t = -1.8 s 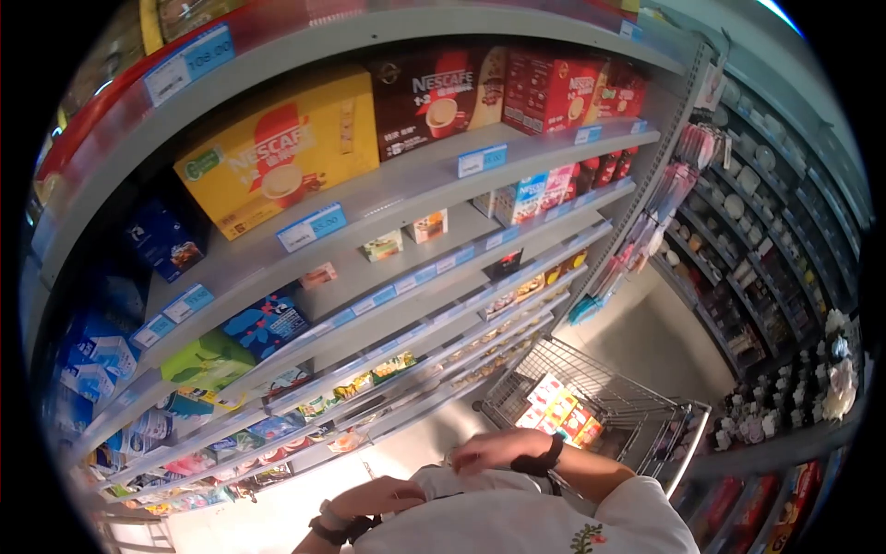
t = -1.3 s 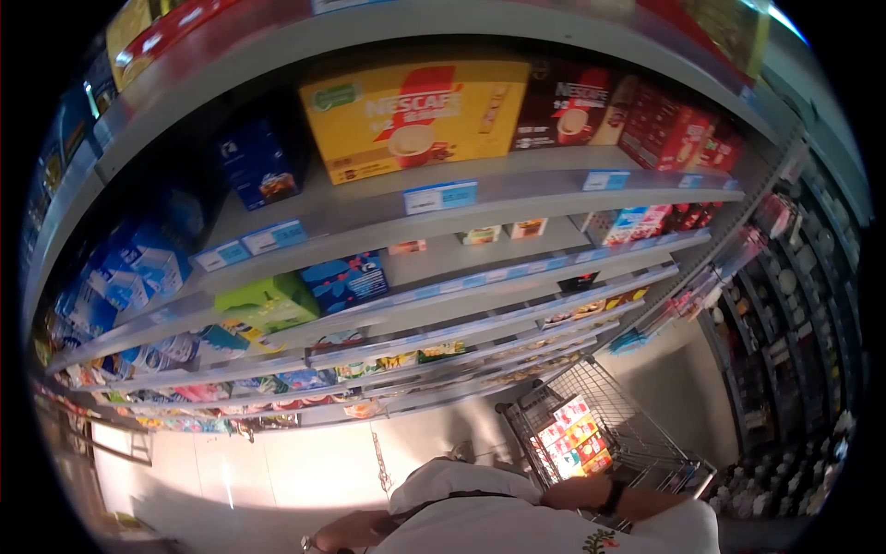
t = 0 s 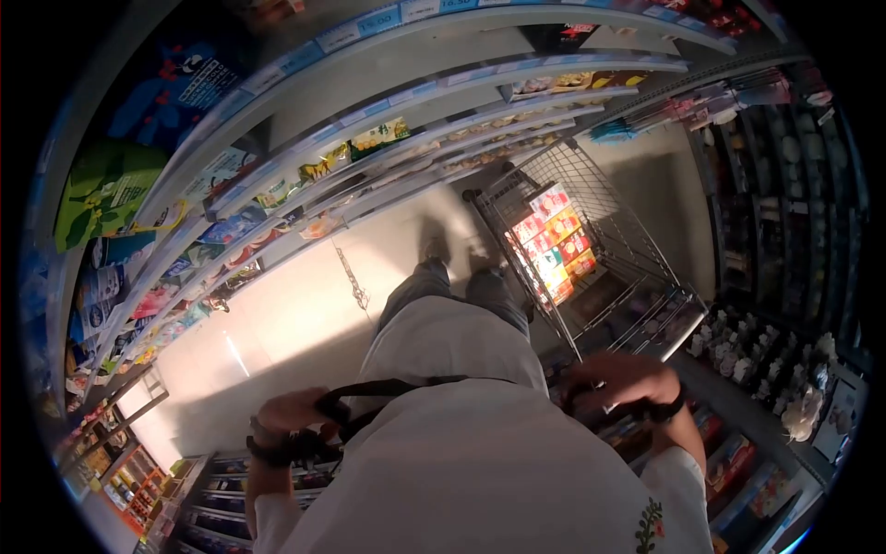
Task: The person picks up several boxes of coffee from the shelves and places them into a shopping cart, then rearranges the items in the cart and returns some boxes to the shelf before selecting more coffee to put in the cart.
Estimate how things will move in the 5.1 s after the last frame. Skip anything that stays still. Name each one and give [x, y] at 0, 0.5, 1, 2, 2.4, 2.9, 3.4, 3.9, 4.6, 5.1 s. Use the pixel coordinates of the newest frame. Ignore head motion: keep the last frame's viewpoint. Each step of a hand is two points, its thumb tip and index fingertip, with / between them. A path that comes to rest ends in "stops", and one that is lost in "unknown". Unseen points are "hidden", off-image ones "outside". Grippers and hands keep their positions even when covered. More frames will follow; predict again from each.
blue Luckin coffee box: [173, 90] [173, 90] [173, 90] [173, 90] [173, 90] [172, 100] [171, 184] [218, 74] [460, 108] [563, 138]
green Luckin coffee box: [108, 191] [108, 191] [108, 191] [108, 191] [108, 191] [111, 192] [113, 188] [117, 175] [101, 196] [121, 256]
left hand: [338, 421]/[337, 425] [353, 414]/[353, 402] [372, 286]/[354, 321] [241, 265]/[253, 251] [121, 239]/[104, 227] [131, 197]/[107, 195] [136, 194]/[117, 191] [143, 187]/[118, 183] [90, 232]/[70, 219] [134, 293]/[77, 283]
right hand: [577, 405]/[556, 385] [445, 372]/[441, 356] [411, 347]/[417, 320] [417, 269]/[388, 242] [198, 79]/[206, 13] [167, 88]/[186, 34] [234, 177]/[176, 144] [241, 94]/outside [487, 143]/[528, 83] [582, 172]/[634, 129]

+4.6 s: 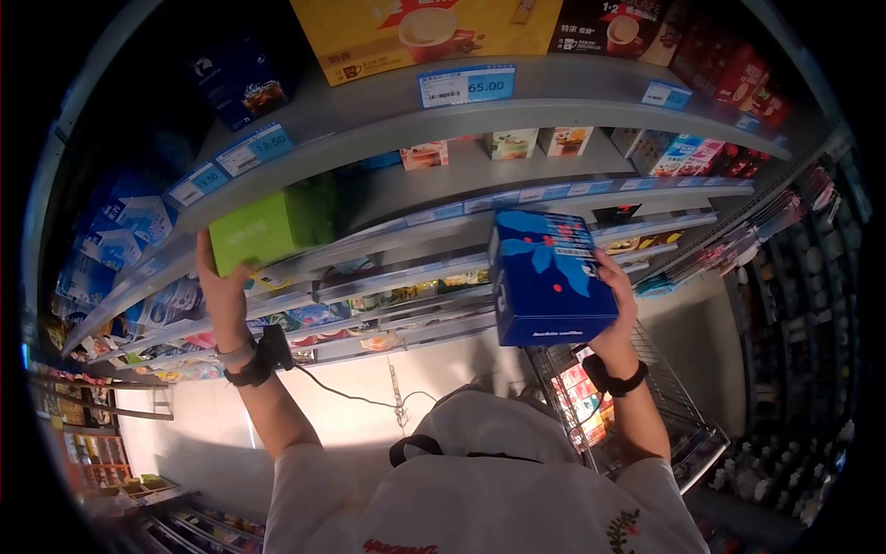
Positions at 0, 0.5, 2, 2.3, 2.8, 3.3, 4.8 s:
blue Luckin coffee box: [551, 277] [610, 301] [622, 412] stops
green Luckin coffee box: [257, 231] [281, 292] [604, 388] [607, 396] [618, 393] stops
blue Luckin coffee box: [377, 162] [377, 162] [377, 162] [377, 162] [377, 162] [377, 162] [372, 189]
green Luckin coffee box: [317, 205] [317, 205] [317, 205] [317, 205] [317, 205] [317, 205] [290, 215]
left hand: [240, 253]/[209, 225] [273, 324]/[226, 284] [611, 372]/[606, 370] [610, 386]/[607, 378] [580, 411]/[587, 402] [448, 337]/[449, 317] [285, 218]/[260, 189]
right hand: [564, 302]/[594, 266] [621, 324]/[657, 292] [626, 417]/[628, 414] [623, 412]/[631, 398] [623, 424]/[621, 416] [591, 361]/[586, 356] [393, 207]/[357, 161]

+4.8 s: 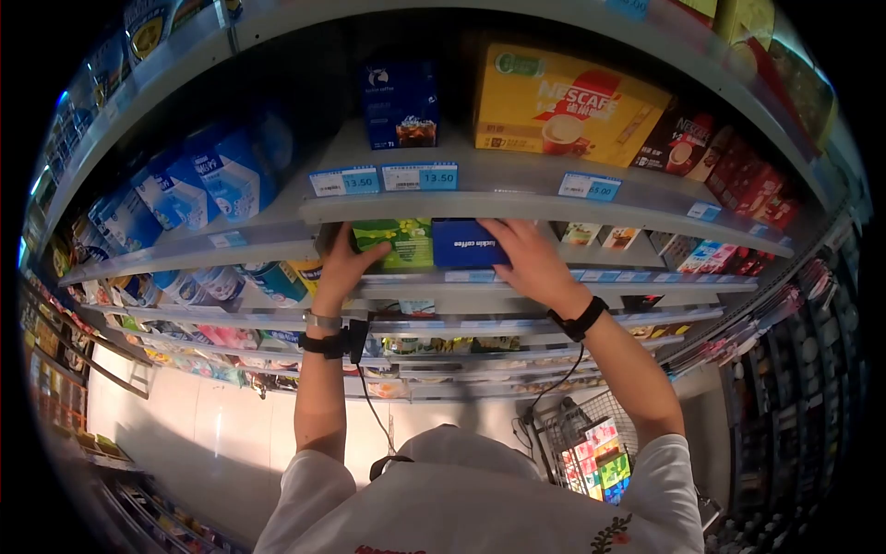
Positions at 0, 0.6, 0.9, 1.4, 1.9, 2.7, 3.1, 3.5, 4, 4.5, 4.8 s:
blue Luckin coffee box: [471, 242] [495, 268] [603, 345] [674, 463] [649, 478] [622, 442] stops
green Luckin coffee box: [395, 242] [393, 300] [484, 309] [656, 422] [635, 427] [587, 444] [603, 426] [569, 425] [562, 426] [559, 431] [566, 426]
left hand: [387, 244]/[362, 210] [380, 297]/[352, 264] [460, 325]/[450, 293] [656, 405]/[655, 400] [633, 425]/[632, 410] [583, 442]/[580, 424] [598, 425]/[591, 411] [544, 445]/[533, 446] [537, 449]/[530, 452] [540, 458]/[535, 458] [540, 459]/[538, 457]
right hand: [497, 262]/[483, 216] [533, 309]/[537, 266] [648, 320]/[662, 288] [710, 460]/[709, 460] [666, 469]/[674, 471] [613, 436]/[618, 430] [611, 429]/[615, 419] [577, 425]/[581, 416] [576, 424]/[575, 416] [556, 433]/[569, 413] [563, 430]/[577, 411]

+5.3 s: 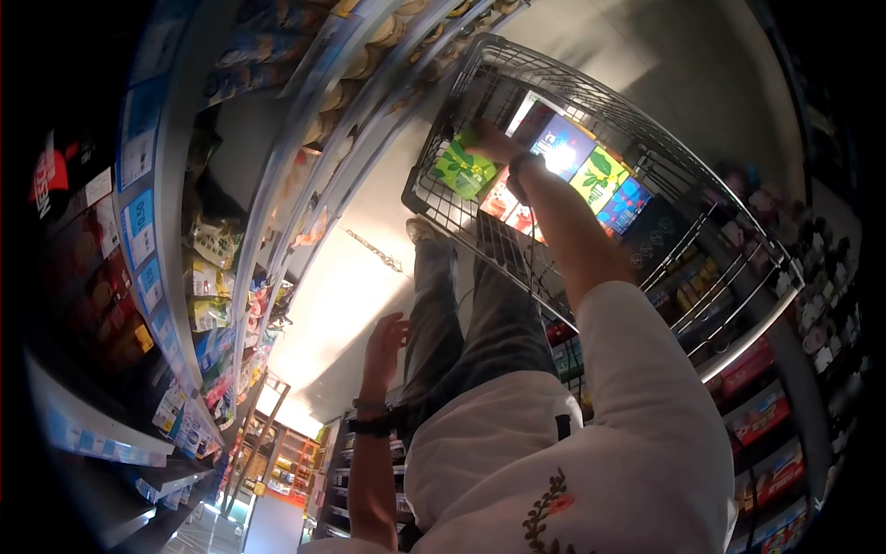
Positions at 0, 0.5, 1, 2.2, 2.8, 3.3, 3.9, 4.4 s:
green Luckin coffee box: [464, 168] [462, 176] [461, 190] [469, 178] stops
left hand: [398, 327]/[402, 312] [398, 318]/[399, 305] [398, 321]/[400, 307] [394, 324]/[396, 309] [385, 321]/[387, 305] [292, 327]/[282, 310] [207, 449]/[194, 444] [187, 518]/[185, 519]
right hand: [463, 150]/[469, 119] [459, 161]/[471, 130] [455, 175]/[465, 145] [520, 95]/[526, 87] [522, 118]/[525, 91] [527, 206]/[531, 196] [511, 276]/[525, 260] [224, 464]/[198, 407]

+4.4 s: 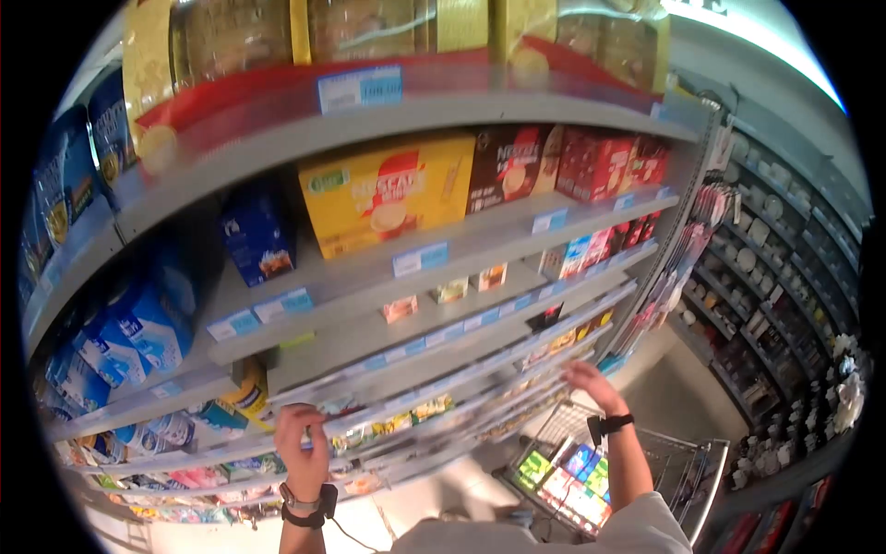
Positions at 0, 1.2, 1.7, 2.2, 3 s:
large yellow Nescafe box: [388, 194] [383, 194] [384, 199] [387, 237] [397, 269]
large yellow Nescafe box: hidden hidden [353, 166] [368, 192] [375, 218]
left hand: [319, 421]/[322, 415] [346, 264]/[323, 230] [338, 266]/[304, 228] [349, 274]/[303, 183] [348, 294]/[296, 205]
right hand: [570, 376]/[566, 367] [371, 180]/[378, 150] [395, 221]/[396, 164] [435, 241]/[409, 150] [458, 254]/[434, 211]

